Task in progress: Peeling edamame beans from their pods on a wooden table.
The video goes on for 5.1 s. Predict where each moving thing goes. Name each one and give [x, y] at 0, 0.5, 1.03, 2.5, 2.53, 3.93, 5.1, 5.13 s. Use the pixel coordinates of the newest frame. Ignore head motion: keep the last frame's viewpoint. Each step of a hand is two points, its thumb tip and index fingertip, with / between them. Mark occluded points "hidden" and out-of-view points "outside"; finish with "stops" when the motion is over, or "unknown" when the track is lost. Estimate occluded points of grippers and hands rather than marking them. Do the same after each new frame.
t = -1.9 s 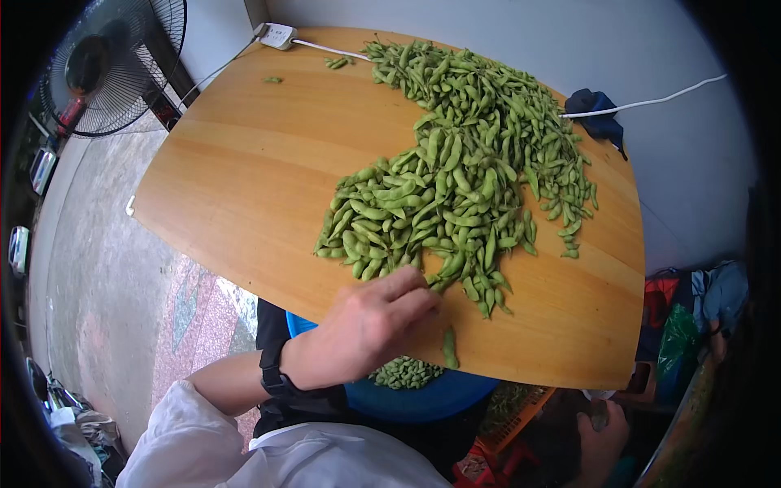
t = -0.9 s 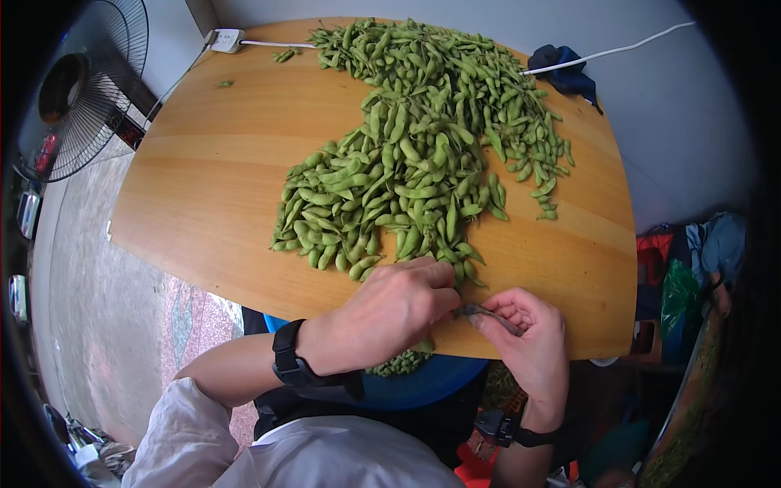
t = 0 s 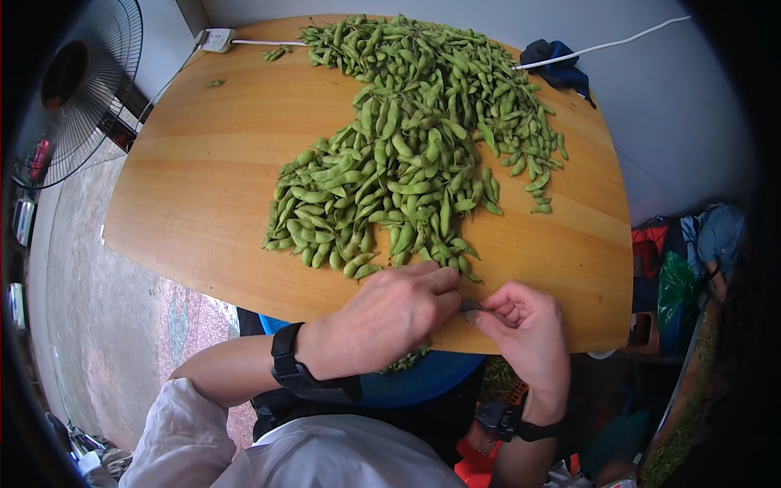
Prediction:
small metal blade: [478, 309] [490, 301] [516, 351] [520, 352] [521, 352] [508, 336] [569, 376] [574, 381]
green edamame pod: hidden [460, 317] hidden [467, 345] [467, 345] [473, 315] [537, 370] [547, 370]
left hand: [427, 326]/[445, 305] [436, 333]/[457, 311] [437, 357]/[465, 357] [457, 336]/[467, 329] [457, 337]/[466, 330] [452, 315]/[473, 296] [382, 392]/[404, 379] [384, 392]/[404, 378]
right hand: [469, 313]/[480, 312] [478, 310]/[483, 314] [471, 350]/[466, 347] [465, 348]/[476, 340] [465, 349]/[476, 341] [463, 317]/[475, 314] [537, 371]/[543, 362] [545, 377]/[554, 361]

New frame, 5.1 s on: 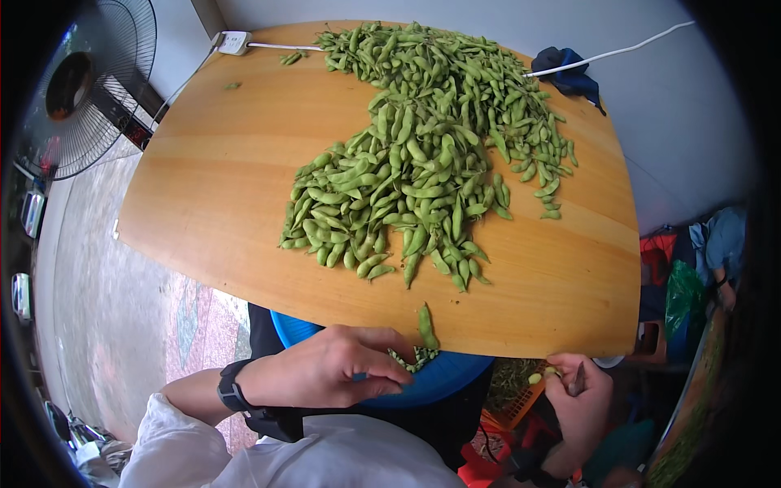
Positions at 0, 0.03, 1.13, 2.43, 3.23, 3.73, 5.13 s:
small metal blade: [576, 381] [581, 386] [473, 334] [465, 327] [471, 324] [594, 375] [467, 327]
green edamame pod: [427, 326] [427, 326] [438, 331] [444, 327] [430, 333] hidden hidden
left hand: [392, 391]/[414, 378] [393, 391]/[414, 378] [424, 344]/[429, 324] [426, 343]/[427, 331] [407, 349]/[415, 330] [414, 310]/[416, 284] [415, 343]/[427, 323]
right hand: [545, 376]/[551, 366] [552, 382]/[561, 366] [460, 338]/[468, 330] [458, 334]/[475, 327] [443, 332]/[454, 317] [570, 381]/[581, 370] [453, 335]/[466, 327]

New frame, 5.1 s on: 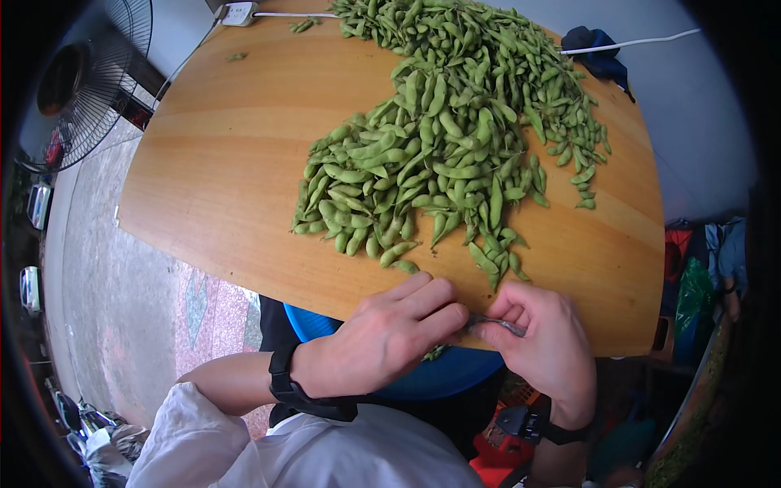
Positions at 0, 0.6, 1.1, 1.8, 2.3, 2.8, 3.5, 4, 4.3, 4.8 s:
small metal blade: [494, 322] [489, 323] [511, 334] [521, 338] [527, 337] [527, 339] [534, 343] [543, 350] [543, 351] [530, 362]
green edamame pod: hidden [450, 332] [457, 323] [474, 326] [488, 329] [495, 313] [505, 314] [511, 315] stops
left hand: [438, 339]/[454, 319] [417, 358]/[436, 340] [440, 325]/[431, 302] [473, 308]/[484, 301] [490, 311]/[497, 307] [491, 317]/[500, 299] [496, 319]/[505, 298] [503, 318]/[505, 312] [505, 321]/[506, 309] [496, 322]/[503, 303]
right hand: [479, 330]/[493, 322] [477, 330]/[492, 319] [465, 331]/[477, 320] [474, 324]/[481, 325] [483, 316]/[490, 328] [482, 317]/[490, 322] [487, 323]/[505, 328] [503, 322]/[519, 324] [500, 325]/[517, 323] [493, 331]/[514, 323]

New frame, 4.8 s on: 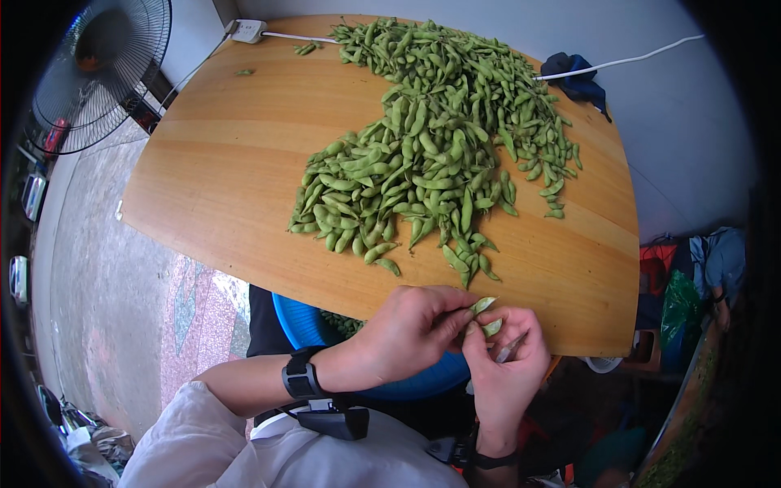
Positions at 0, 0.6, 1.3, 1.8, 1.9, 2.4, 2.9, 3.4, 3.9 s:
small metal blade: [503, 355] [505, 354] [559, 391] [566, 378] [543, 370] [481, 314] [481, 312] [479, 311] [479, 305]
green edamame pod: [486, 316] [483, 317] [535, 374] hidden hidden hidden hidden hidden hidden
left hand: [469, 317]/[477, 303] [463, 325]/[483, 302] [447, 380]/[472, 365] [433, 290]/[459, 265] [424, 308]/[452, 281] [431, 317]/[438, 300] [434, 318]/[444, 294] [432, 323]/[451, 296] [425, 317]/[448, 302]
right hand: [467, 327]/[486, 319] [474, 324]/[505, 318] [533, 375]/[541, 366] [543, 380]/[558, 355] [533, 373]/[542, 349] [469, 315]/[473, 303] [466, 314]/[475, 310] stops

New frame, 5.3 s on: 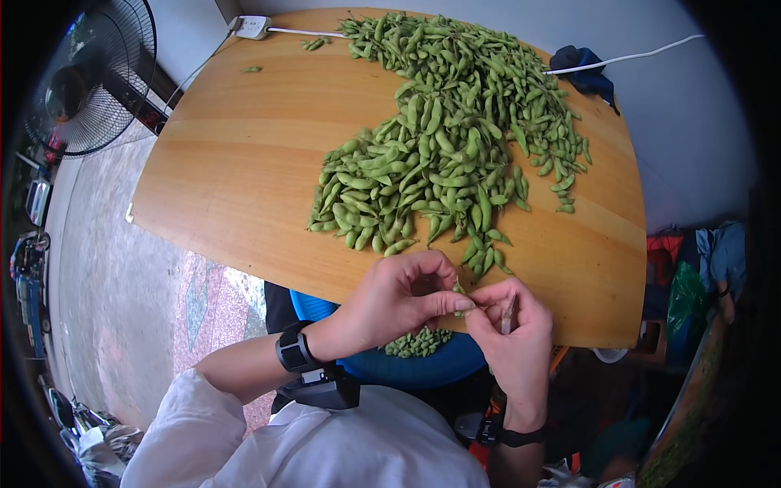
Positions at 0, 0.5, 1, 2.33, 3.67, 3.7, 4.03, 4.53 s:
small metal blade: [506, 317] [515, 326] [517, 330] [545, 303] [533, 294] [533, 294] [540, 295] [598, 368]
green edamame pod: [460, 296] [470, 303] [482, 308] hidden hidden hidden hidden hidden
left hand: [462, 304]/[450, 294] [471, 292]/[471, 297] [477, 301]/[485, 301] [496, 290]/[502, 279] [496, 299]/[502, 285] [495, 299]/[501, 285] [491, 310]/[501, 293] [472, 275]/[483, 262]
right hand: [467, 307]/[474, 302] [470, 305]/[485, 297] [480, 307]/[493, 301] [532, 301]/[540, 290] [522, 296]/[532, 293] [522, 298]/[532, 294] [514, 299]/[520, 290] [574, 368]/[586, 359]

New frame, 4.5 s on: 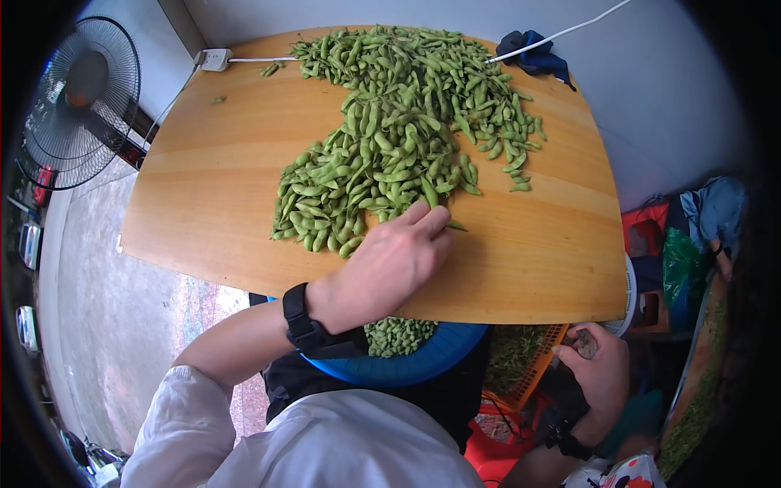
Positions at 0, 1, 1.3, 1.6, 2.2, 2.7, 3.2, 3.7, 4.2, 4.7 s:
small metal blade: [585, 344] [483, 290] [482, 286] [483, 287] [522, 312] [571, 331] [507, 298] [496, 294] [501, 294] [516, 304]
green edamame pod: hidden [472, 293] [471, 292] [469, 291] [484, 304] hidden hidden hidden hidden hidden
green edamame pod: [455, 224] [455, 224] [455, 224] [455, 224] [455, 224] [481, 256] [483, 294] [489, 295] [490, 293] hidden
left hand: [431, 264]/[439, 250] [449, 297]/[458, 283] [441, 308]/[455, 292] [451, 299]/[454, 284] [442, 335]/[446, 318] [455, 250]/[459, 247] [465, 291]/[471, 287] [457, 303]/[473, 291] [472, 302]/[473, 287] [467, 311]/[470, 294]
right hand: [559, 347]/[570, 336] [481, 287]/[489, 292] [481, 288]/[494, 294] [483, 289]/[495, 292] [501, 313]/[506, 309] [554, 330]/[562, 315] [499, 297]/[502, 295] [494, 294]/[505, 298] [495, 295]/[507, 297] [492, 308]/[500, 295]

